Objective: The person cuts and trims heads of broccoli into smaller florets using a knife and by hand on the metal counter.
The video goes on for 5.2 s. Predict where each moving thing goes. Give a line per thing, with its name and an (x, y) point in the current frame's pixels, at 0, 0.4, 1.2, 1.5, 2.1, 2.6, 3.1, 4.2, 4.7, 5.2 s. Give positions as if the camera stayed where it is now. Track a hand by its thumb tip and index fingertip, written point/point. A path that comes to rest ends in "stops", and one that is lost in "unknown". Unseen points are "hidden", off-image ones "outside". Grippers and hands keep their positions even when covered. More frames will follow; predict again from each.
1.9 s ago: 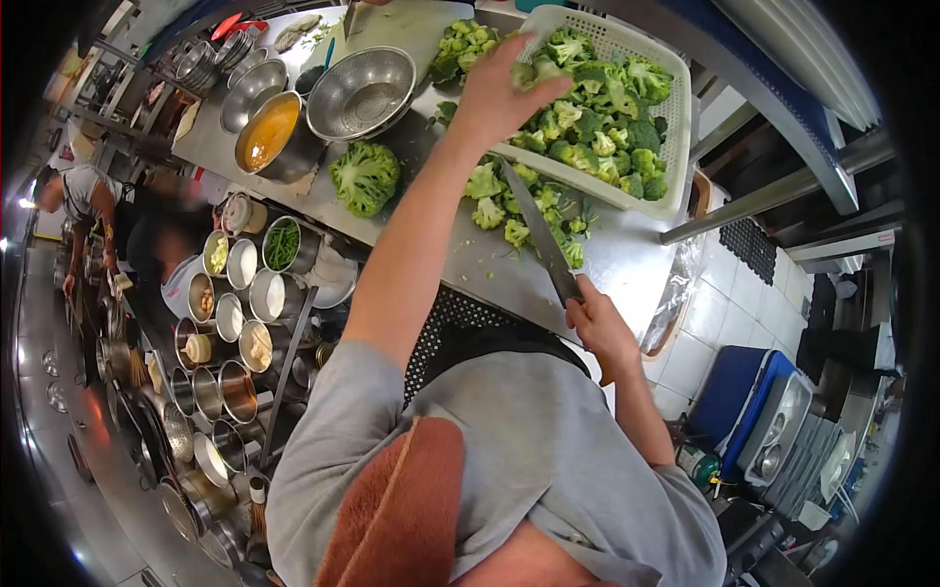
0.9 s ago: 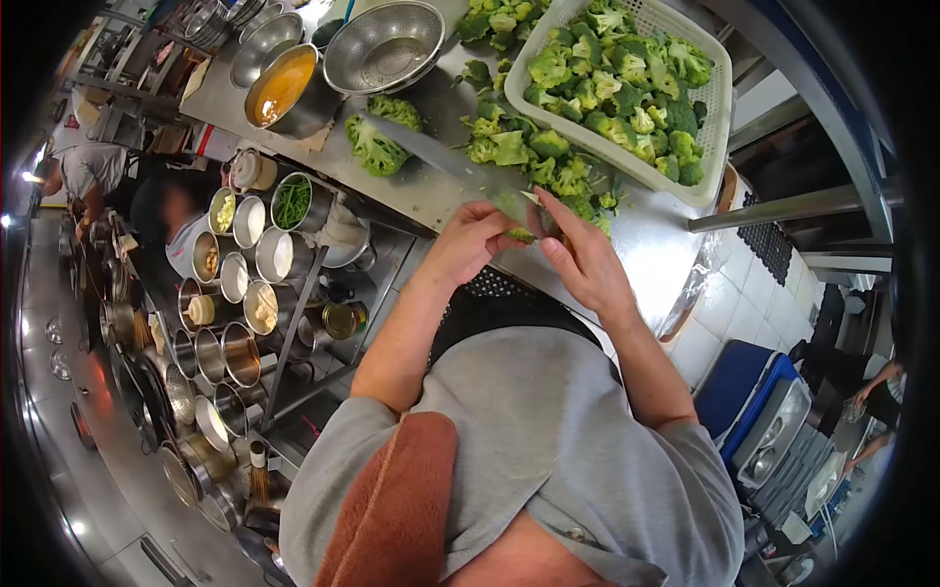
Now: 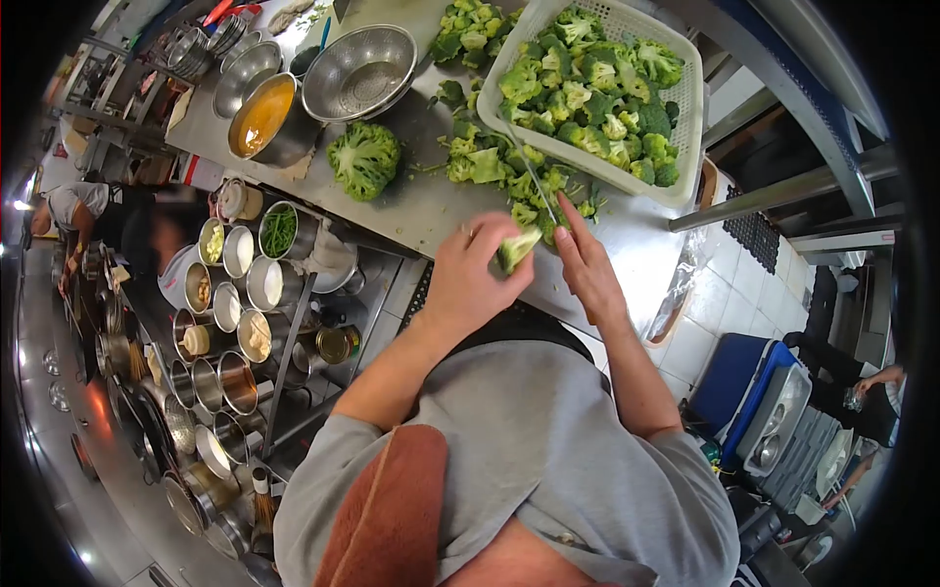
long knife with orange handle: (542, 195) (571, 204) (561, 212) (573, 215) (597, 227) (583, 221) (580, 215) (554, 149) (570, 203) (636, 172)
broccoli floret: (485, 164) (485, 164) (452, 162) (466, 129) hidden hidden hidden hidden hidden hidden
pale broccoli floret: hidden (513, 219) (513, 219) (513, 219) (509, 204) (442, 160) stops
broccoli floret: hidden hidden (527, 223) (527, 223) (527, 223) (523, 211) (516, 198) (511, 238) (535, 262) (529, 141)
left hand: (525, 255)/(515, 229) (476, 156)/(476, 132) (466, 183)/(453, 149) (482, 153)/(451, 113) (503, 211)/(512, 186) (522, 224)/(531, 195) (519, 219)/(510, 180) (504, 253)/(513, 226) (532, 280)/(539, 247) (524, 105)/(542, 113)
right hand: (558, 226)/(563, 198) (585, 237)/(582, 217) (579, 252)/(577, 227) (589, 255)/(585, 233) (613, 268)/(603, 249) (604, 264)/(594, 245) (600, 263)/(590, 243) (557, 224)/(561, 169) (557, 228)/(566, 179) (595, 228)/(615, 193)

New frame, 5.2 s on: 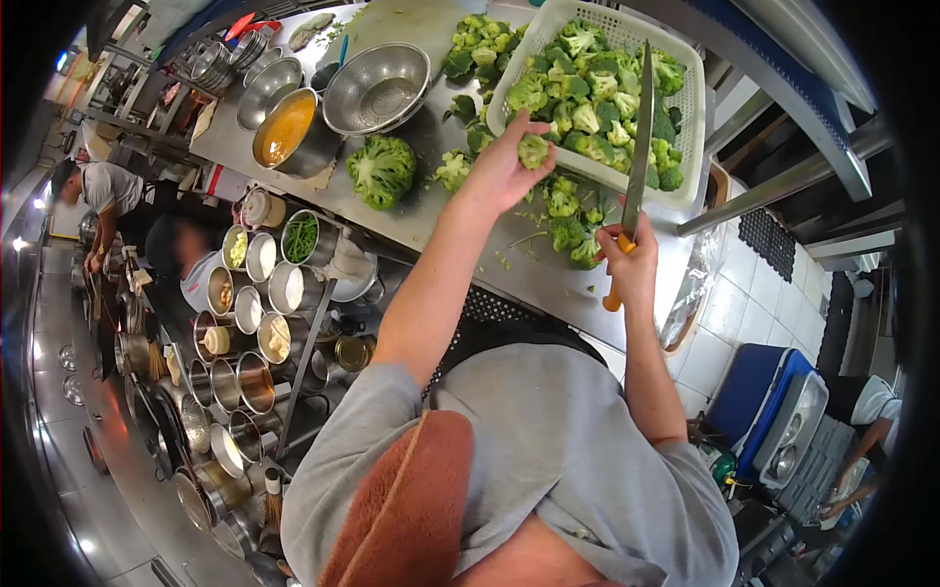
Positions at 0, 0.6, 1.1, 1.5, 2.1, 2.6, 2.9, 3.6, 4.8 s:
long knife with orange handle: (637, 176) (628, 178) (639, 188) (567, 192) (574, 180) (587, 173) (594, 165) (559, 156) (573, 164)
broccoli floret: hidden hidden (528, 193) (536, 212) (551, 235) (558, 244) hidden hidden hidden
broccoli floret: (533, 169) (533, 169) (533, 169) (533, 169) (533, 169) (533, 169) (532, 170) (520, 247) (528, 236)
left hand: (527, 115)/(545, 122) (560, 133)/(547, 100) (521, 204)/(525, 185) (539, 221)/(517, 216) (551, 244)/(532, 236) (554, 253)/(542, 250) (541, 185)/(520, 158) (514, 256)/(529, 230) (527, 257)/(525, 227)
right hand: (599, 232)/(619, 197) (591, 235)/(606, 200) (603, 244)/(618, 214) (581, 243)/(574, 216) (572, 232)/(582, 203) (567, 244)/(593, 195) (580, 235)/(600, 203) (548, 230)/(564, 177) (566, 227)/(575, 197)

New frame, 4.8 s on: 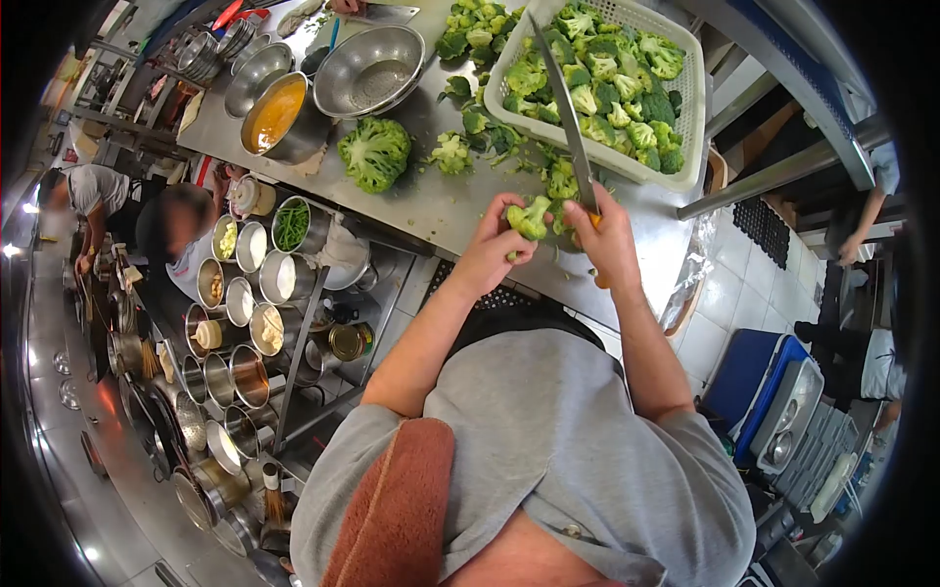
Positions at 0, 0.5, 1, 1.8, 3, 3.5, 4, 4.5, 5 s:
long knife with orange handle: (574, 144) (495, 162) (558, 147) (621, 166) (519, 148) (574, 158) (644, 160) (610, 159) (568, 128)
broccoli floret: hidden hidden hidden (560, 183) (527, 193) (563, 220) hidden hidden hidden
broccoli floret: hidden hidden hidden hidden hidden hidden (566, 186) (569, 194) (547, 209)
left hand: (529, 238)/(526, 208) (532, 228)/(525, 206) (537, 251)/(523, 204) (545, 85)/(530, 30) (511, 198)/(521, 176) (544, 219)/(557, 200) (554, 186)/(567, 163) (563, 204)/(557, 181) (546, 214)/(540, 195)
right hand: (568, 208)/(576, 178) (560, 236)/(555, 195) (581, 201)/(570, 177) (636, 205)/(600, 200) (556, 210)/(552, 176) (590, 205)/(579, 189) (656, 200)/(629, 211) (614, 204)/(613, 186) (558, 207)/(583, 149)

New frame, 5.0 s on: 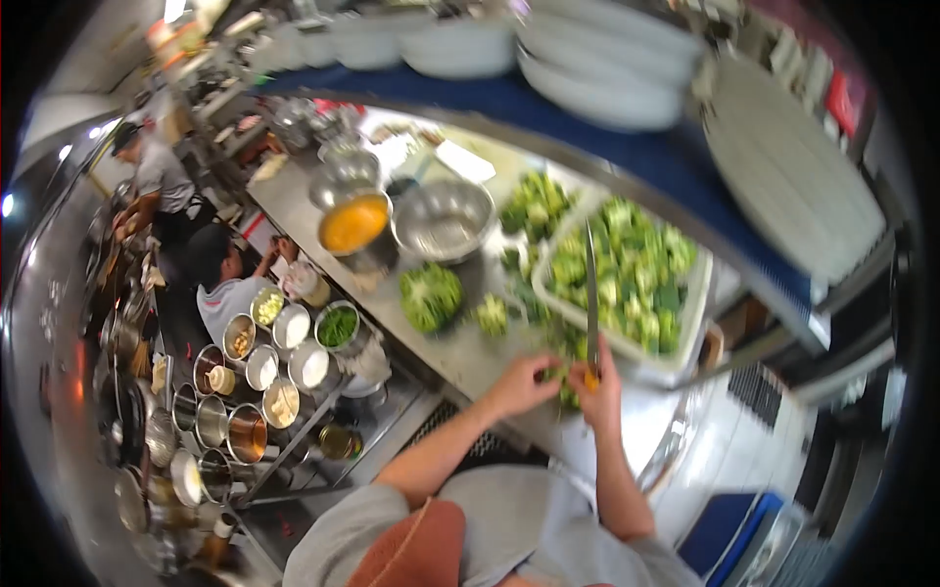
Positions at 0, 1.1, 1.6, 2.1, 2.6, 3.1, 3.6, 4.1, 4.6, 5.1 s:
long knife with orange handle: (592, 316) (590, 353) (523, 336) (631, 339) (588, 358) (547, 324) (596, 325) (608, 322) (589, 320) (615, 326)
broccoli floret: (561, 379) (560, 394) (536, 370) hidden hidden hidden hidden hidden hidden hidden
large broccoli floret: (574, 388) (574, 388) (574, 388) (574, 388) (548, 354) (538, 353) (551, 369) (541, 367) (544, 363) (534, 376)
left hand: (560, 383)/(558, 367) (552, 399)/(547, 388) (540, 370)/(540, 367) (583, 318)/(579, 289) (547, 364)/(543, 337) (546, 362)/(529, 337) (550, 387)/(549, 350) (545, 382)/(536, 358) (547, 375)/(535, 361) (520, 371)/(539, 370)
right hand: (570, 378)/(599, 334) (571, 375)/(587, 342) (557, 387)/(559, 358) (639, 375)/(620, 359) (592, 390)/(598, 365) (560, 387)/(567, 356) (580, 364)/(593, 338) (579, 369)/(598, 335) (557, 378)/(581, 335) (599, 375)/(621, 337)

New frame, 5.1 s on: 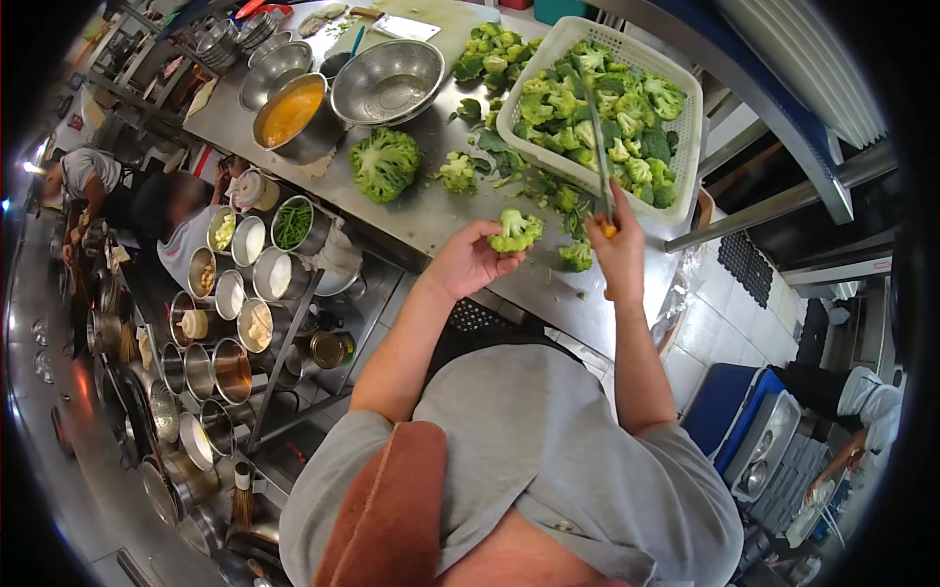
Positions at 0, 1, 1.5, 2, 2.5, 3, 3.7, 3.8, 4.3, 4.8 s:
long knife with orange handle: (602, 169) (558, 181) (545, 180) (534, 184) (535, 190) (558, 187) (626, 175) (643, 181) (608, 196) (550, 181)
large broccoli floret: (514, 230) (540, 189) (533, 196) (530, 203) (527, 204) (533, 211) (566, 98) hidden hidden hidden
broccoli floret: (576, 255) (576, 255) (576, 255) (576, 255) (576, 255) (576, 255) (576, 255) (576, 255) (578, 244) (540, 251)
left hand: (497, 226)/(519, 224) (535, 203)/(533, 168) (529, 209)/(529, 175) (526, 214)/(523, 184) (527, 212)/(530, 185) (529, 216)/(541, 199) (569, 106)/(558, 102) (568, 111)/(550, 88) (564, 263)/(577, 226) (536, 256)/(546, 231)
right hand: (590, 225)/(611, 182) (577, 237)/(565, 205) (566, 242)/(561, 211) (555, 237)/(556, 210) (558, 236)/(565, 202) (582, 225)/(567, 203) (643, 220)/(638, 189) (656, 225)/(653, 192) (619, 242)/(618, 223) (559, 248)/(572, 189)

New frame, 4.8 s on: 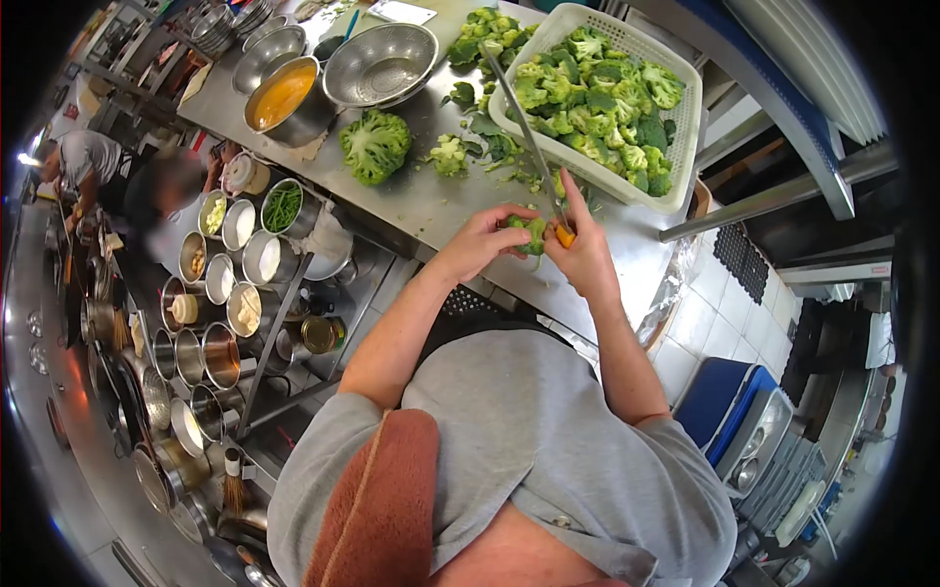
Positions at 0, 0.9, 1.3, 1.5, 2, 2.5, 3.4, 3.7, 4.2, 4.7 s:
long knife with orange handle: (540, 164) (591, 149) (591, 177) (635, 187) (629, 206) (612, 181) (645, 186) (653, 194) (641, 195) (632, 196)
broccoli floret: (529, 235) (517, 216) (489, 201) (542, 156) hidden hidden hidden hidden hidden hidden
small broccoli floret: hidden (558, 182) (558, 182) (558, 182) (562, 184) (547, 211) (535, 204) hidden hidden hidden
left hand: (526, 240)/(537, 215) (510, 236)/(515, 214) (490, 221)/(490, 183) (538, 179)/(543, 139) (562, 199)/(560, 173) (545, 231)/(550, 199) (543, 226)/(544, 191) (580, 121)/(575, 90) (570, 211)/(583, 200) (565, 219)/(578, 202)
right hand: (549, 232)/(563, 172) (567, 207)/(593, 164) (580, 227)/(608, 194) (608, 231)/(630, 209) (607, 253)/(631, 225) (582, 232)/(602, 204) (608, 226)/(620, 209) (617, 231)/(628, 219) (611, 240)/(617, 233) (605, 238)/(613, 225)

